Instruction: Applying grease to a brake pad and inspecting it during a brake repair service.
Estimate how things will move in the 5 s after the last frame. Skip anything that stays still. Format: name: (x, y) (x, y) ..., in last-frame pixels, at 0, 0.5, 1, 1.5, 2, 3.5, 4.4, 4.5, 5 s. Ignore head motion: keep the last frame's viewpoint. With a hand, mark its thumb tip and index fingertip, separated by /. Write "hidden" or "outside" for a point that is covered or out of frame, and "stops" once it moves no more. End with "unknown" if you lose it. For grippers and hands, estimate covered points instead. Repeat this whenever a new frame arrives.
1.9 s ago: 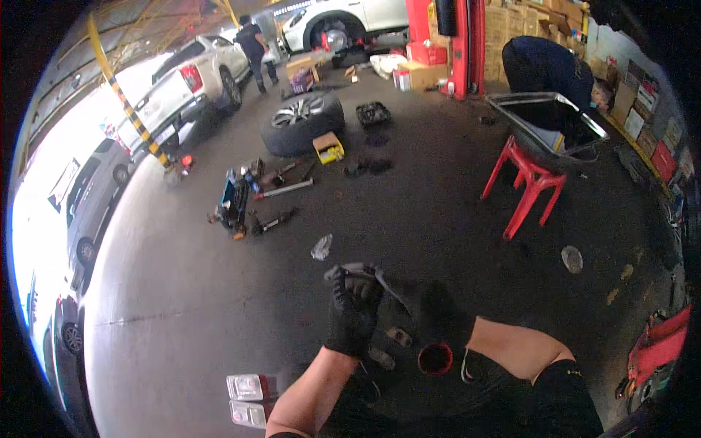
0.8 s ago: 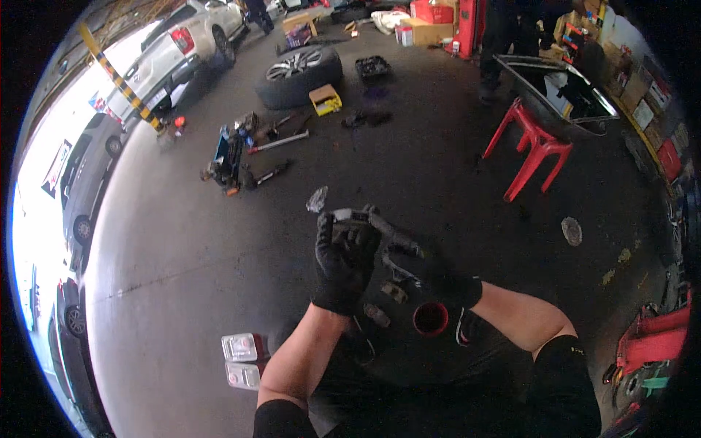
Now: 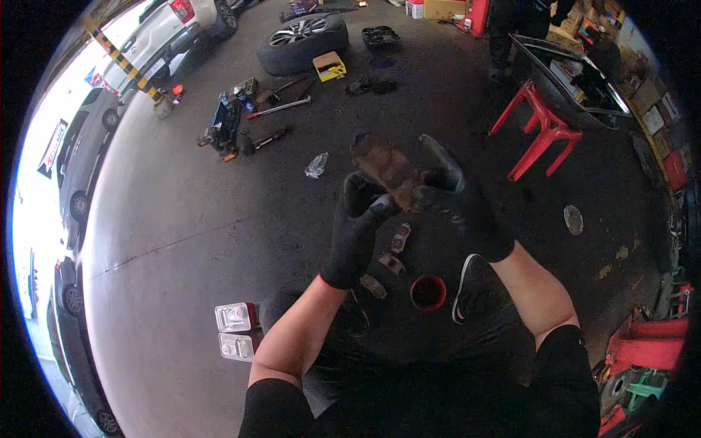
brown brake pad with metal backing plate: (387, 171) (372, 196) (335, 164) (364, 191) (364, 186) (395, 198) (389, 200) stops
left hand: (387, 196)/(382, 173) (374, 208)/(376, 186) (345, 192)/(342, 185) (368, 218)/(368, 197) (376, 205)/(370, 172) (405, 219)/(403, 198) (404, 216)/(400, 182) (404, 217)/(401, 183) (396, 212)/(400, 188)
right hand: (417, 193)/(426, 144) (448, 170)/(435, 135) (420, 297)/(417, 293) (425, 301)/(426, 296) (422, 250)/(422, 240) (416, 232)/(391, 204) (430, 218)/(417, 182) (435, 220)/(417, 189) (428, 222)/(413, 193)

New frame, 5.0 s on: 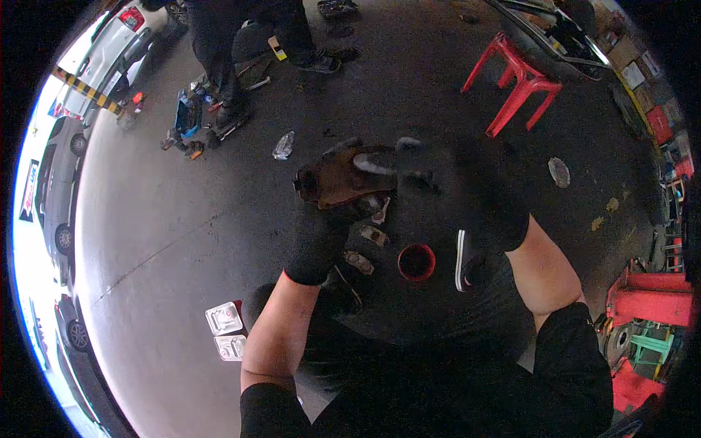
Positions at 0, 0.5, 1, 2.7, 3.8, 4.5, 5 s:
brown brake pad with metal backing plate: (348, 176) (350, 173) (334, 166) (353, 177) stops
left hand: (361, 188)/(363, 160) (364, 190)/(362, 157) (344, 189)/(339, 161) (369, 196)/(360, 157) (360, 189)/(360, 159) (371, 200)/(355, 152) (371, 201)/(347, 151)
right hand: (397, 196)/(374, 166) (409, 199)/(387, 168) (424, 153)/(402, 131) (406, 206)/(379, 174) (406, 213)/(381, 180) (405, 199)/(370, 154) (388, 212)/(366, 158)

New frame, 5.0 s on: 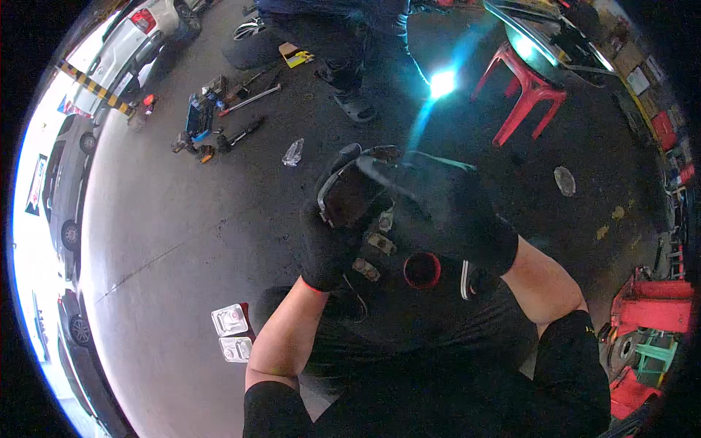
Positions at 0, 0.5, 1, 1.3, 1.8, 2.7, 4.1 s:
left hand: (377, 206)/(355, 158) (374, 205)/(364, 168) (375, 205)/(353, 159) (372, 207)/(351, 160) (375, 206)/(355, 157) (361, 192)/(348, 153) (369, 201)/(346, 145)
right hand: (393, 217)/(372, 165) (391, 240)/(358, 190) (404, 208)/(378, 164) (412, 198)/(388, 157) (404, 200)/(379, 162) (430, 194)/(409, 159) (420, 213)/(390, 178)

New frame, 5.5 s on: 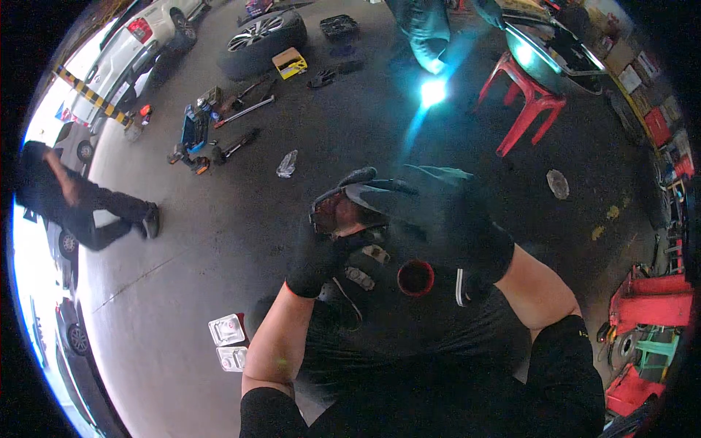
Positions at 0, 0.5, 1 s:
left hand: (372, 222)/(368, 175) (378, 224)/(373, 183) (366, 223)/(364, 198)

